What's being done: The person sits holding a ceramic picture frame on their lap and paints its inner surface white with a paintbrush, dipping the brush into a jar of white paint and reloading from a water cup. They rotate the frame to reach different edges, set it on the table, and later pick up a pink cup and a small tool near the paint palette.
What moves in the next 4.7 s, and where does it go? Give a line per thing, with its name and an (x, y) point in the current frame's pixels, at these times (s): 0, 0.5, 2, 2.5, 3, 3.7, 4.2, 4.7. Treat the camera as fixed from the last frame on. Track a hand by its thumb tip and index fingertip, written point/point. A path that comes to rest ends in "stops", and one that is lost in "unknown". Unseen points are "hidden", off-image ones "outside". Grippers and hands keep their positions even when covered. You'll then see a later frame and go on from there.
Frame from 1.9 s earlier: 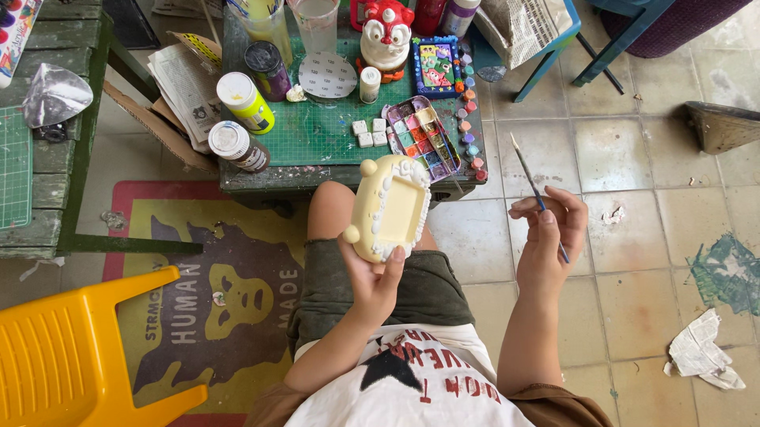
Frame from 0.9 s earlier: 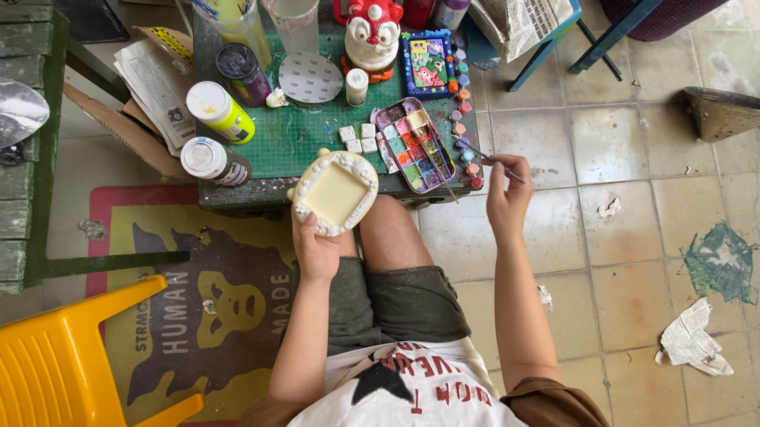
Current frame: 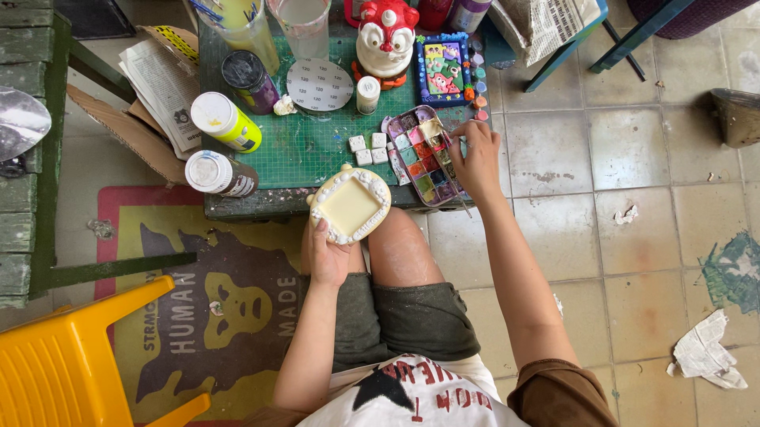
cream bear-eared ceramic picture frame: (350, 204) (380, 228) (409, 263) (408, 264) (411, 266) (407, 265) stops
thin blue paintbrush: (452, 136) (522, 265) (455, 319) (451, 327) (482, 324) (475, 320) stops
left hand: (320, 221)/(324, 194) (341, 246)/(352, 213) (373, 289)/(378, 246) (370, 291)/(377, 248) (377, 294)/(378, 249) (373, 297)/(372, 249) stops
right hand: (455, 141)/(455, 138) (545, 271)/(547, 267) (475, 308)/(471, 324) (466, 320)/(466, 335) (493, 316)/(501, 332) (484, 310)/(482, 328) (488, 309)/(486, 325) (490, 307)/(487, 322)

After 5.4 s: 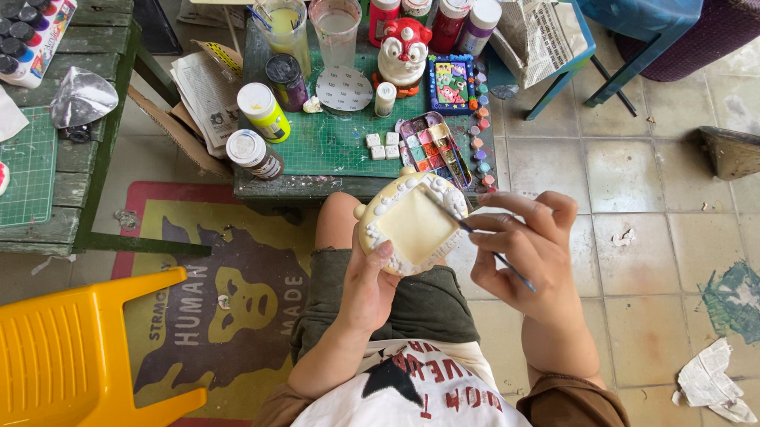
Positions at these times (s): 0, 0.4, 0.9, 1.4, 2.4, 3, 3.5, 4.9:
cream bear-eared ceramic picture frame: (412, 222) (411, 222) (411, 223) (407, 221) (403, 221) (398, 216) (337, 162) (326, 155)
thin blue paintbrush: (479, 237) (478, 235) (512, 259) (518, 263) (567, 221) (481, 208) (528, 203) (516, 208)
left hand: (384, 245)/(384, 212) (385, 247)/(383, 211) (383, 244)/(383, 211) (384, 253)/(372, 209) (369, 250)/(367, 202) (368, 230)/(374, 202) (324, 163)/(320, 154) (289, 168)/(279, 170)
right hand: (484, 237)/(481, 240) (478, 234)/(478, 239) (518, 250)/(516, 257) (523, 256)/(525, 263) (599, 256)/(581, 238) (495, 209)/(485, 220) (534, 222)/(536, 215) (531, 222)/(529, 217)

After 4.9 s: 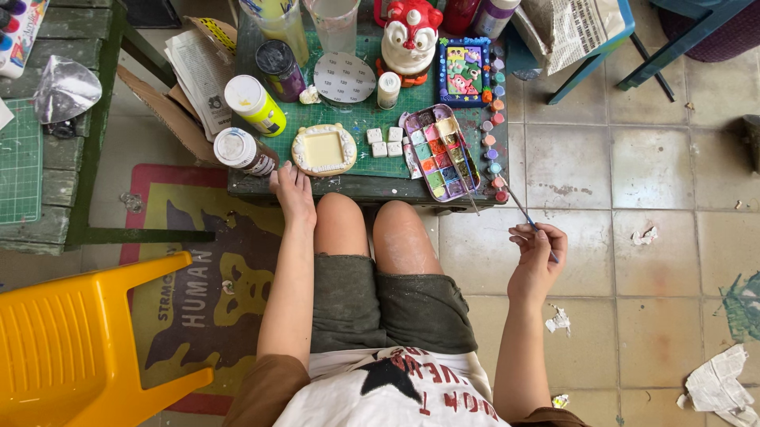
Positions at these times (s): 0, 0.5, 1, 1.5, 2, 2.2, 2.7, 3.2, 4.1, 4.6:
thin blue paintbrush: (526, 216) (516, 205) outside outside outside outside outside (331, 3) (372, 103) (366, 112)
small crumpled tissue wad: (310, 95) (310, 95) (310, 95) (310, 95) (310, 95) (312, 97) (317, 103) (313, 103) (342, 62) (342, 70)
round gray sandpaper disc: (344, 77) (344, 77) (344, 77) (344, 77) (344, 77) (344, 77) (344, 77) (344, 77) (320, 79) (326, 83)
left hand: (285, 163)/(277, 161) (346, 186)/(335, 168) (364, 103)/(363, 92) (362, 98)/(364, 90) (346, 97)/(332, 90) (347, 102)/(328, 98) (347, 114)/(326, 114) (323, 112)/(316, 111) (329, 85)/(331, 75) (342, 86)/(351, 83)
right hand: (541, 233)/(540, 227) (526, 214)/(521, 206) outside outside outside outside outside (356, 27)/(368, 32) (380, 119)/(372, 121) (373, 128)/(370, 122)

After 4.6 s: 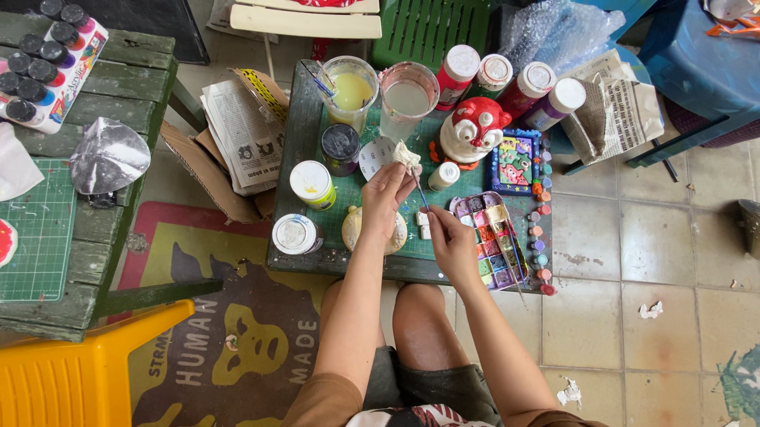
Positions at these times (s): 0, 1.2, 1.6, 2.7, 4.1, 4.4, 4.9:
thin blue paintbrush: (424, 199) (454, 208) (444, 211) (457, 216) (465, 232) (467, 227) (472, 232)
small crumpled tissue wad: (406, 158) (430, 169) (432, 172) (447, 179) (462, 191) stops
left hand: (398, 168)/(405, 164) (423, 178)/(431, 172) (423, 180)/(432, 172) (440, 188)/(448, 176) (459, 199)/(468, 195) stops
right hand: (430, 216)/(426, 208) (463, 235)/(460, 226) (451, 234)/(450, 226) (452, 236)/(442, 226) (474, 247)/(457, 250) (474, 247)/(461, 243) (474, 250)/(465, 242)

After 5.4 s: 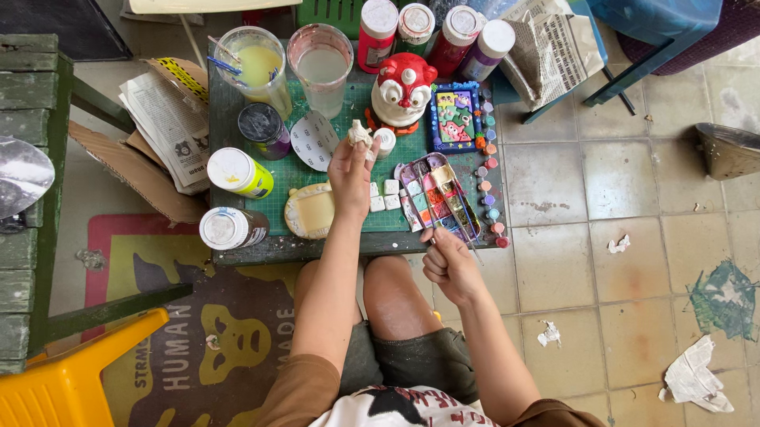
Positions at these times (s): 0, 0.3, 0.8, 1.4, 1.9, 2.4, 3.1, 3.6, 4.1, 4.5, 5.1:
thin blue paintbrush: (429, 211) (435, 214) (439, 213) (402, 237) (459, 232) (519, 228) (490, 232) (512, 218) (466, 206) (458, 199) (462, 193)
small crumpled tissue wad: (360, 134) (359, 134) (357, 116) stops
left hand: (360, 146)/(363, 135) (363, 142)/(357, 133) (368, 158)/(368, 150) (243, 283)/(245, 266) (278, 246)/(270, 229) (299, 220)/(279, 212) (310, 224)/(273, 215) (288, 217)/(273, 206) (291, 218)/(277, 207) (292, 220)/(277, 208) (301, 222)/(273, 210)
right hand: (441, 231)/(426, 241) (450, 239)/(435, 244) (451, 242)/(437, 248) (417, 264)/(407, 261) (465, 261)/(460, 264) (474, 246)/(490, 240) (440, 255)/(484, 235) (514, 241)/(503, 243) (472, 212)/(477, 209) (460, 203)/(462, 199) (471, 198)/(473, 196)

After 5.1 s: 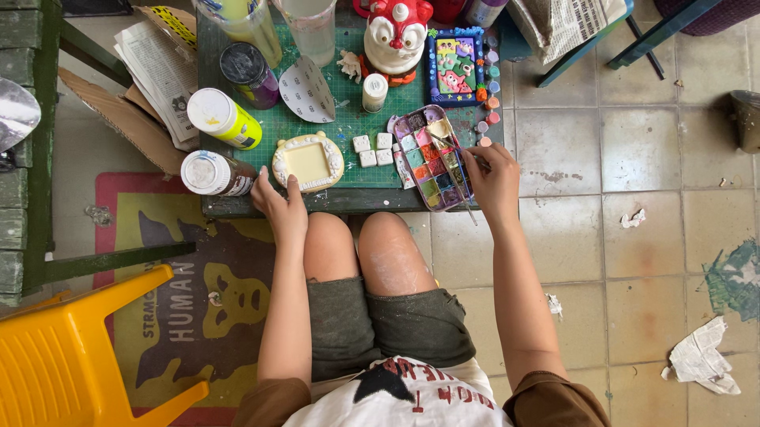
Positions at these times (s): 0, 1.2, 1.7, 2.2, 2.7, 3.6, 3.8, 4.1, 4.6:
thin blue paintbrush: (458, 148) (456, 142) (513, 176) (476, 181) (466, 179) (459, 182) (457, 182) stops
left hand: (292, 177)/(265, 163) (436, 207)/(418, 186) (418, 141)/(416, 130) (413, 132)/(412, 134) (413, 128)/(412, 128) (410, 136)/(412, 130) (409, 139)/(409, 133) (413, 146)/(412, 140) (410, 150)/(407, 143)
right hand: (467, 154)/(469, 152) (472, 145)/(466, 143) (502, 199)/(492, 190) (425, 216)/(442, 222) (425, 210)/(435, 219) (414, 213)/(424, 220) stops

